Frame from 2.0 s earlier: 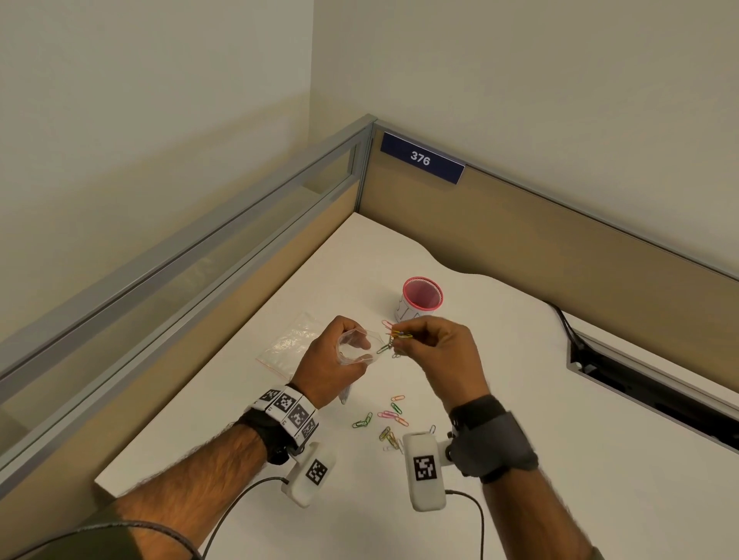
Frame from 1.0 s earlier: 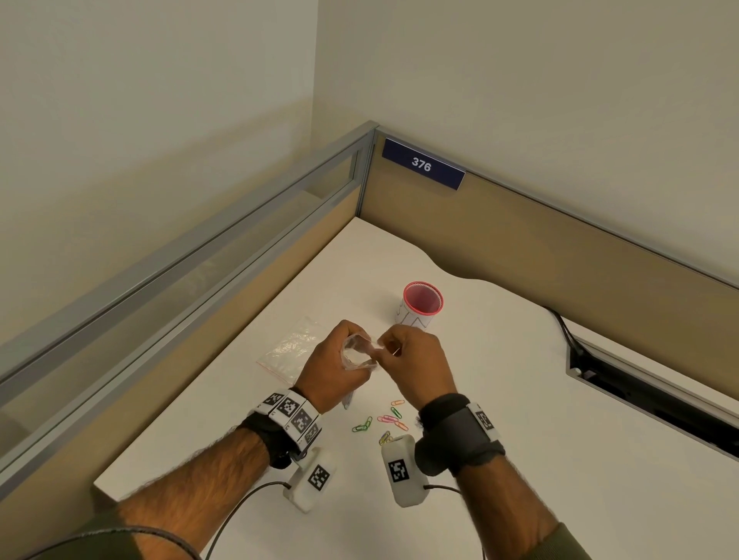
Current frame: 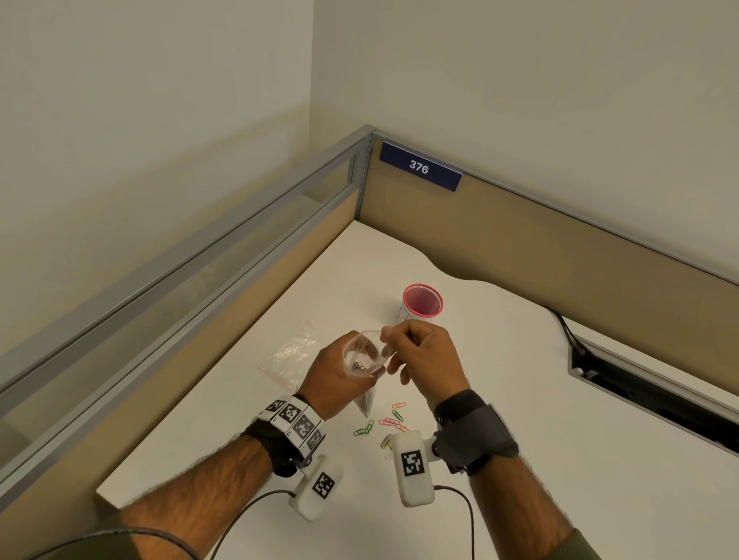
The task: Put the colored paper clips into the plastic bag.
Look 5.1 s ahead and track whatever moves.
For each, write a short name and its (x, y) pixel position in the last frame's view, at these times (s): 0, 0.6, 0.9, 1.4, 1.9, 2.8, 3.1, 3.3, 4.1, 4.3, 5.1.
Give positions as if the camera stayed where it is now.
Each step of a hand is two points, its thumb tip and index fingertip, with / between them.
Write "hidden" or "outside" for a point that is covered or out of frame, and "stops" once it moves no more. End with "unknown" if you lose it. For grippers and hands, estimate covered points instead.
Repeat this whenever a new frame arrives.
small clear zip bag: (365, 364) (342, 360) (345, 357) (343, 354) (347, 357) (343, 354) (345, 356) (352, 357) (352, 358) (348, 359) (343, 356)
bunch of mostly green paper clips: (365, 428) (365, 428) (365, 428) (365, 428) (365, 428) (400, 420) (412, 417) (405, 371) hidden hidden hidden
left hand: (381, 369)/(374, 354) (357, 364)/(351, 357) (360, 359)/(355, 351) (359, 356)/(352, 346) (361, 358)/(356, 350) (358, 359)/(352, 349) (361, 360)/(354, 349) (368, 362)/(361, 352) (366, 363)/(363, 353) (362, 363)/(358, 354) (356, 359)/(352, 351)
right hand: (388, 330)/(384, 342) (397, 425)/(387, 419) (387, 444)/(394, 439) (353, 432)/(352, 426) (446, 435)/(441, 432) (402, 425)/(398, 425) (412, 407)/(410, 408) (406, 357)/(404, 352) (399, 346)/(389, 340) (412, 403)/(401, 392) (389, 433)/(386, 432)

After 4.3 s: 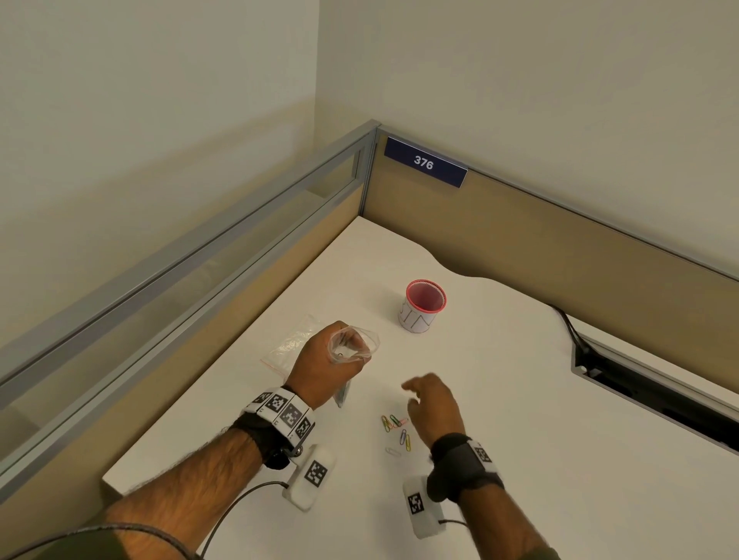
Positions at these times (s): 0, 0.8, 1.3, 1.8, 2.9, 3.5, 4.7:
green and yellow paper clips: (390, 421) (379, 427) (375, 431) hidden (382, 331) hidden hidden
pink and yellow paper clips: (405, 435) (405, 435) (405, 435) (405, 435) (405, 435) (405, 435) (379, 424)
right hand: (414, 398)/(403, 387) (390, 428)/(388, 426) (373, 430)/(364, 425) (391, 439)/(375, 421) (390, 335)/(383, 331) (404, 406)/(410, 397) (384, 420)/(387, 423)

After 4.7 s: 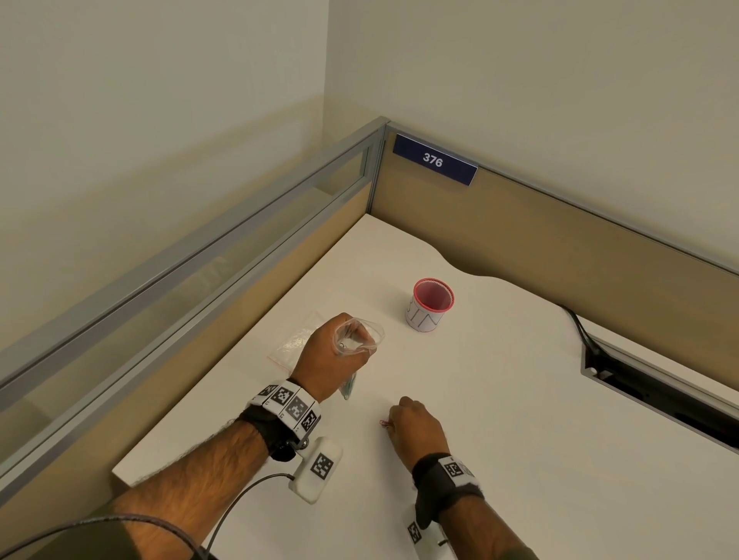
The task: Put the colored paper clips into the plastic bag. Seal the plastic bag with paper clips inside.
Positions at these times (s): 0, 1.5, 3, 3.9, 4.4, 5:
small clear zip bag: (356, 345) (362, 348) (354, 348) (395, 390) (406, 377) (395, 378)
dark blue paper clip: hidden (391, 422) (401, 398) hidden hidden hidden
left hand: (368, 349)/(363, 339) (375, 354)/(372, 343) (368, 354)/(363, 345) (416, 396)/(414, 370) (401, 385)/(388, 358) (388, 351)/(385, 349)
right hand: (390, 419)/(393, 421) (414, 336)/(412, 335) (401, 403)/(391, 391) (402, 367)/(397, 362) (431, 354)/(425, 351) (436, 377)/(432, 361)

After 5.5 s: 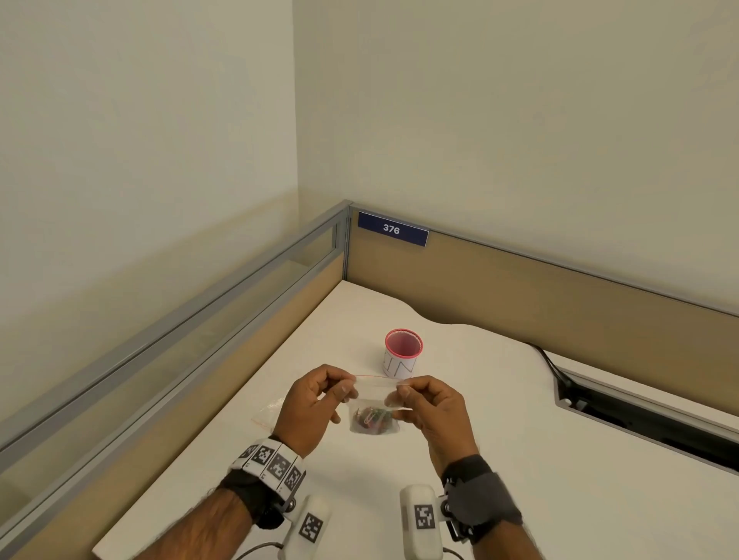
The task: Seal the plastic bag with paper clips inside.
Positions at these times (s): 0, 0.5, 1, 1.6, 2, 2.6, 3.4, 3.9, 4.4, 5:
left hand: (344, 384)/(349, 383) (349, 379)/(354, 380) (383, 394)/(380, 382) (384, 396)/(380, 393) (382, 395)/(377, 395) (356, 392)/(354, 390) (353, 384)/(353, 366) (363, 393)/(365, 382) (363, 392)/(363, 388) (363, 387)/(362, 374)
right hand: (405, 391)/(399, 392) (408, 390)/(407, 388) (393, 394)/(393, 393) (389, 397)/(387, 398) (389, 398)/(388, 398) (400, 396)/(399, 394) (389, 396)/(390, 394) (373, 390)/(374, 391) (374, 389)/(377, 390) (384, 381)/(378, 383)

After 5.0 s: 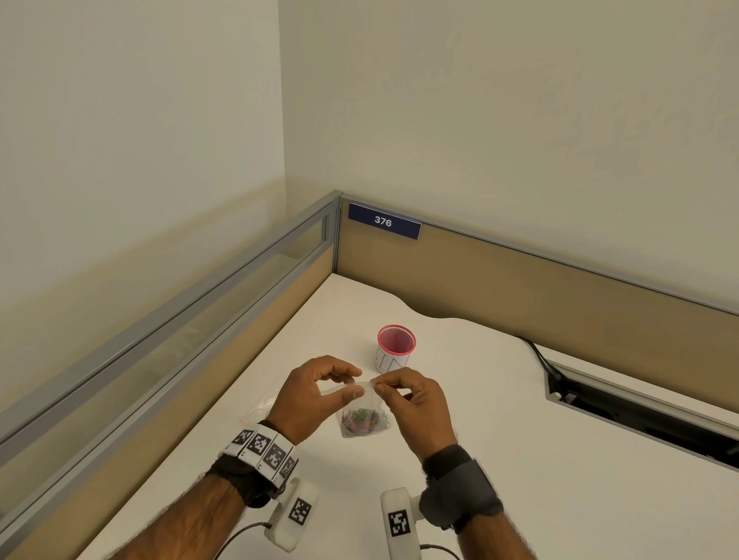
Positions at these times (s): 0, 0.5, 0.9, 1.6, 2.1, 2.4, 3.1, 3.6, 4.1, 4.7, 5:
small clear zip bag: (364, 411) (373, 418) (367, 418) (360, 412) (362, 400) (370, 414) (364, 422) (365, 420) (378, 408) (379, 412) (369, 409)
left hand: (358, 391)/(357, 377) (363, 396)/(364, 394) (362, 395)/(362, 394) (355, 393)/(356, 390) (347, 380)/(347, 376) (371, 393)/(371, 381) (369, 393)/(365, 389) (357, 394)/(352, 394) (324, 380)/(327, 382) (340, 382)/(344, 377) (341, 381)/(342, 382)
right hand: (380, 384)/(373, 386) (378, 389)/(374, 391) (378, 389)/(375, 392) (383, 394)/(382, 388) (387, 383)/(388, 381) (381, 386)/(379, 386) (373, 389)/(375, 391) (383, 395)/(387, 399) (405, 394)/(406, 396) stops

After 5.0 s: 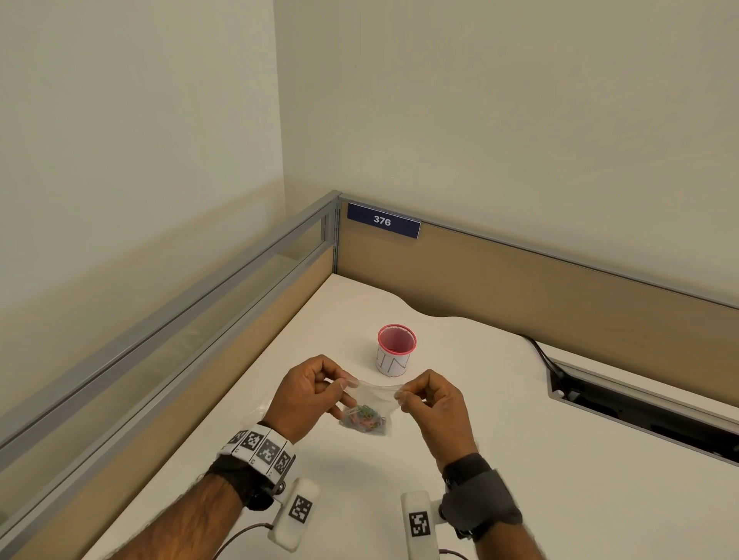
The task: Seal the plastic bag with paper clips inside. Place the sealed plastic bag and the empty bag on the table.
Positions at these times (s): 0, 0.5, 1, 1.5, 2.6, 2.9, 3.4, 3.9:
small clear zip bag: (368, 409) (349, 425) (345, 430) (345, 425) (352, 411) (349, 407) (373, 399) (370, 406)
left hand: (339, 381)/(341, 383) (344, 390)/(342, 390) (341, 395)/(339, 397) (332, 393)/(331, 396) (326, 384)/(327, 387) (322, 384)/(323, 386) (347, 393)/(346, 394) (350, 389)/(351, 389)
right hand: (402, 394)/(404, 397) (349, 389)/(351, 388) (342, 394)/(350, 395) (354, 406)/(362, 407) (387, 395)/(388, 401) (391, 396)/(390, 403) (408, 377)/(383, 390) (380, 403)/(385, 392)

